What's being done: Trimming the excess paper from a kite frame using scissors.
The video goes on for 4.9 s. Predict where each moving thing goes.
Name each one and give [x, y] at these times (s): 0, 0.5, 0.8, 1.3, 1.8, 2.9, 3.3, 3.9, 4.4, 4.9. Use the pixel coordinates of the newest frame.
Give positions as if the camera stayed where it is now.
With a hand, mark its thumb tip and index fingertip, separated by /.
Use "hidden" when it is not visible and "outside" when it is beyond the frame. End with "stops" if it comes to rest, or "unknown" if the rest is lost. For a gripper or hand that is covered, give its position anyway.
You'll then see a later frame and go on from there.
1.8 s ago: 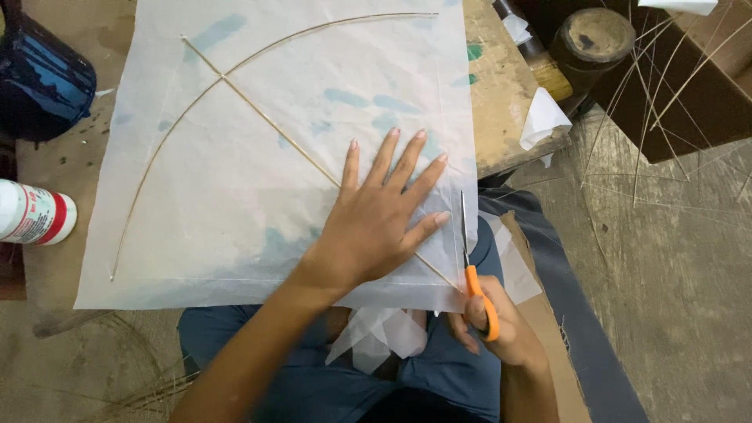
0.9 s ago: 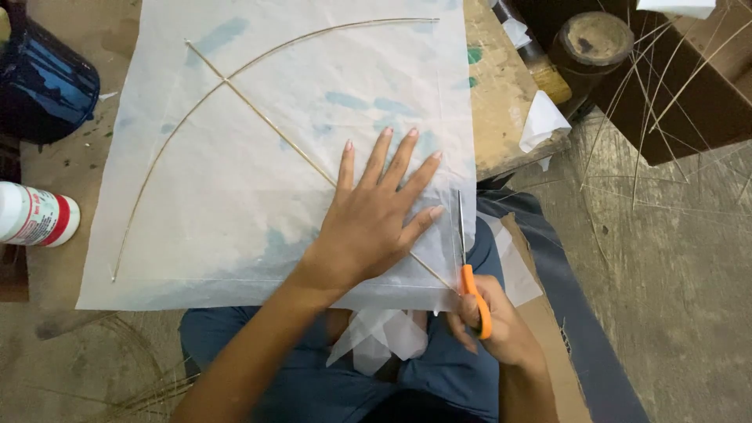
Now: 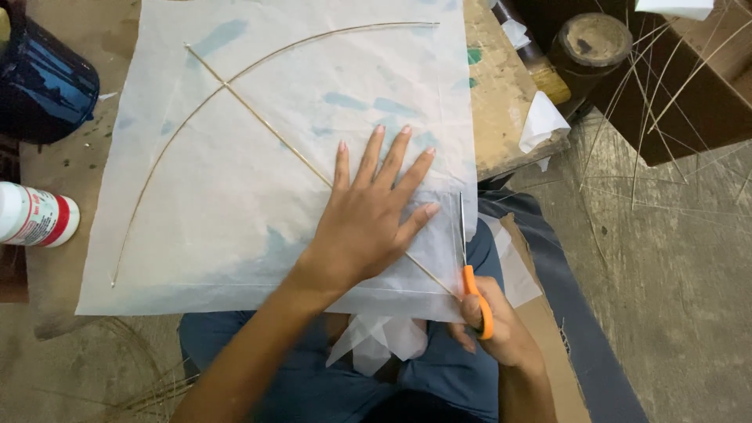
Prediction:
orange-handled scissors: [469, 276] [465, 274] [468, 274] [465, 274] [468, 270] [469, 268] [485, 281] [529, 313] [494, 304] [497, 203]
white paper kite with bamboo frame: [287, 149] [289, 150] [291, 152] [290, 152] [292, 153] [292, 152] [293, 152] [292, 152] [281, 148] [269, 117]
left hand: [438, 210]/[433, 152] [437, 214]/[433, 160] [437, 220]/[434, 164] [436, 220]/[433, 164] [437, 222]/[434, 165] [439, 222]/[435, 165] [439, 222]/[436, 165] [439, 220]/[436, 164] [429, 204]/[423, 149] [412, 150]/[399, 103]
right hand: [463, 294]/[463, 340] [453, 291]/[465, 323] [466, 293]/[459, 337] [455, 290]/[461, 329] [457, 288]/[462, 322] [456, 284]/[462, 320] [474, 301]/[476, 324] [567, 360]/[462, 331] [514, 332]/[444, 326] [516, 208]/[493, 271]

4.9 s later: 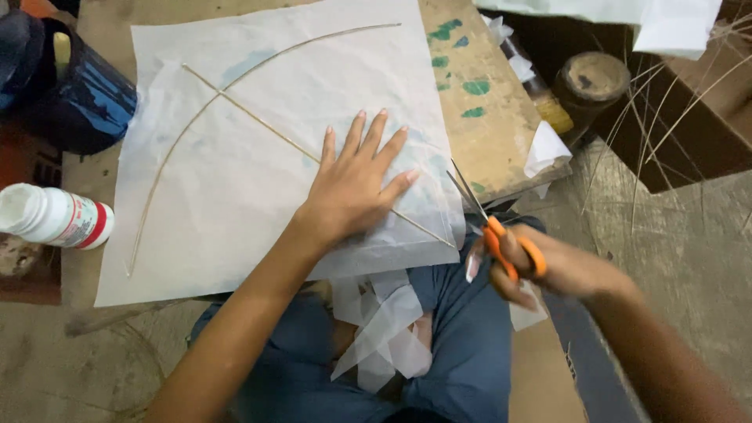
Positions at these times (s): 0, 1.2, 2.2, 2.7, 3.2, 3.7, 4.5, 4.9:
orange-handled scissors: [492, 227] [559, 156] [515, 150] [540, 195] [506, 168] [511, 173] [506, 178] [495, 154]
white paper kite with bamboo frame: [286, 141] [292, 108] [294, 99] [293, 89] [296, 95] [296, 104] stops
left hand: [415, 174]/[405, 131] [459, 158]/[464, 145] [471, 135]/[457, 134] [465, 101]/[452, 107] [484, 104]/[471, 108] [485, 121]/[485, 122] [496, 135]/[497, 136] [503, 123]/[504, 126]
right hand: [508, 232]/[488, 290] [584, 140]/[546, 210] [533, 137]/[536, 219] [525, 218]/[558, 239] [489, 195]/[540, 218] [493, 192]/[534, 221] [493, 197]/[529, 229] [467, 169]/[507, 200]

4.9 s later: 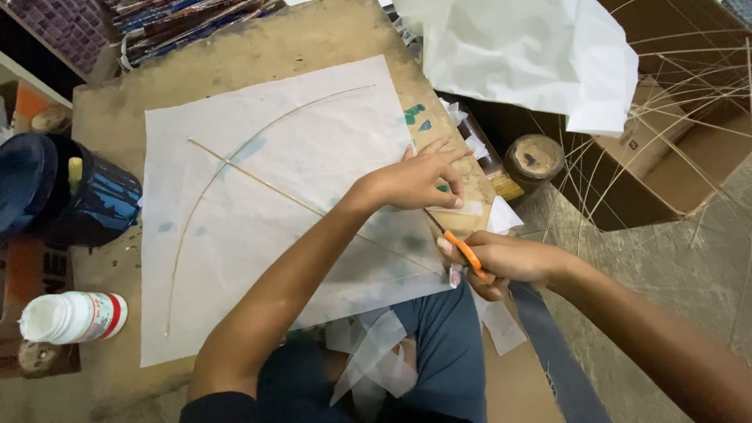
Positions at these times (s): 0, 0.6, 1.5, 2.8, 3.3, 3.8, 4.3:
orange-handled scissors: [455, 241] [452, 230] [430, 237] [432, 225] [434, 220] [436, 216] [438, 214]
left hand: [461, 207]/[463, 206] [396, 240]/[401, 195] [382, 223]/[380, 188] [352, 199]/[352, 172] stops
right hand: [433, 255]/[468, 279] [436, 235]/[475, 270] [423, 259]/[446, 285] [419, 244]/[439, 271] [418, 241]/[441, 267] [424, 231]/[444, 256] [426, 212]/[455, 250]

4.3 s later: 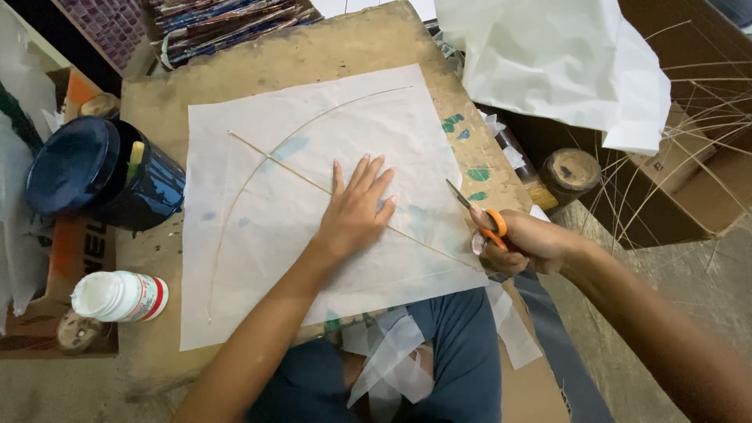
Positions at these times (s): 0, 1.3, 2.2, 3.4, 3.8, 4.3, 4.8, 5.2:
orange-handled scissors: [481, 217] [479, 218] [476, 211] [473, 207] [471, 205] [469, 201] stops
right hand: [469, 216]/[495, 253] [460, 217]/[491, 249] [456, 204]/[486, 244] [459, 201]/[487, 239] [453, 200]/[482, 236] [455, 200]/[475, 228] [452, 196]/[477, 231] [454, 189]/[469, 221]

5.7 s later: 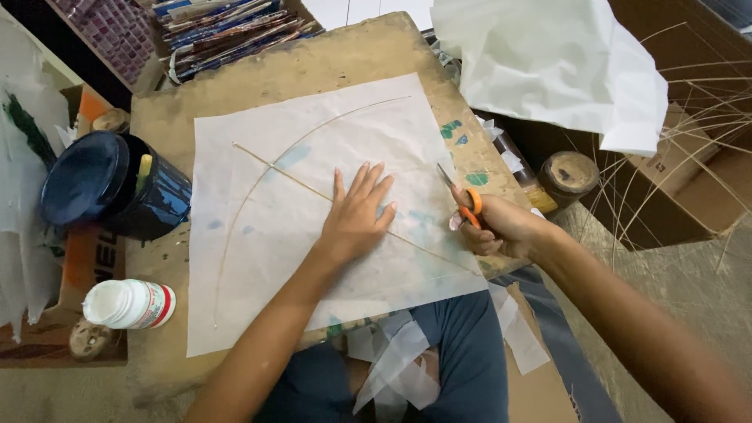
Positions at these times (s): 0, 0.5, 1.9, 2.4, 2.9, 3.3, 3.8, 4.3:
orange-handled scissors: [464, 199] [463, 197] [456, 188] [458, 186] [457, 183] [455, 183] stops
right hand: [452, 188]/[462, 225] [453, 186]/[462, 220] [445, 172]/[464, 213] [444, 168]/[467, 211] [446, 168]/[456, 212] [443, 165]/[467, 213] [442, 165]/[462, 206] [440, 164]/[453, 204]

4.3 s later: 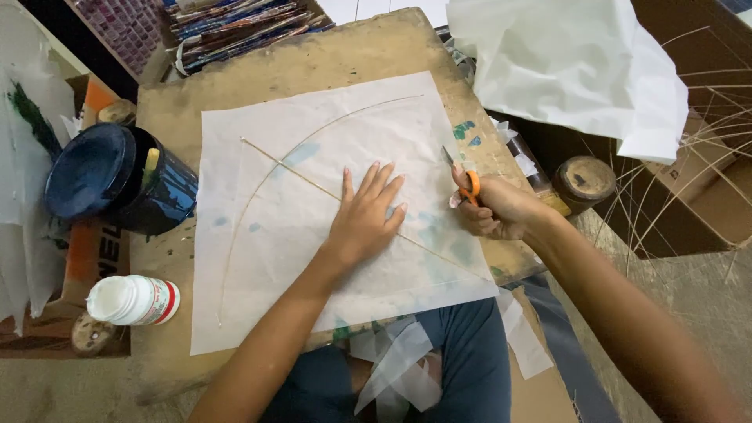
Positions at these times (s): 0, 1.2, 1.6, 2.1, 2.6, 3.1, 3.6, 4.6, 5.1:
orange-handled scissors: [465, 180] [462, 174] [461, 171] [458, 169] [457, 167] stops
left hand: [405, 204]/[404, 180] [405, 205]/[403, 181] [404, 205]/[403, 181] [405, 205]/[404, 180] [405, 205]/[403, 180] [399, 199]/[399, 176] [403, 158]/[403, 140] stops
right hand: [453, 165]/[465, 207] [447, 160]/[462, 202] [444, 158]/[454, 201] [442, 154]/[449, 199] [439, 156]/[450, 198] [440, 154]/[450, 197] [436, 160]/[450, 195] [438, 172]/[453, 195] [439, 170]/[453, 196]

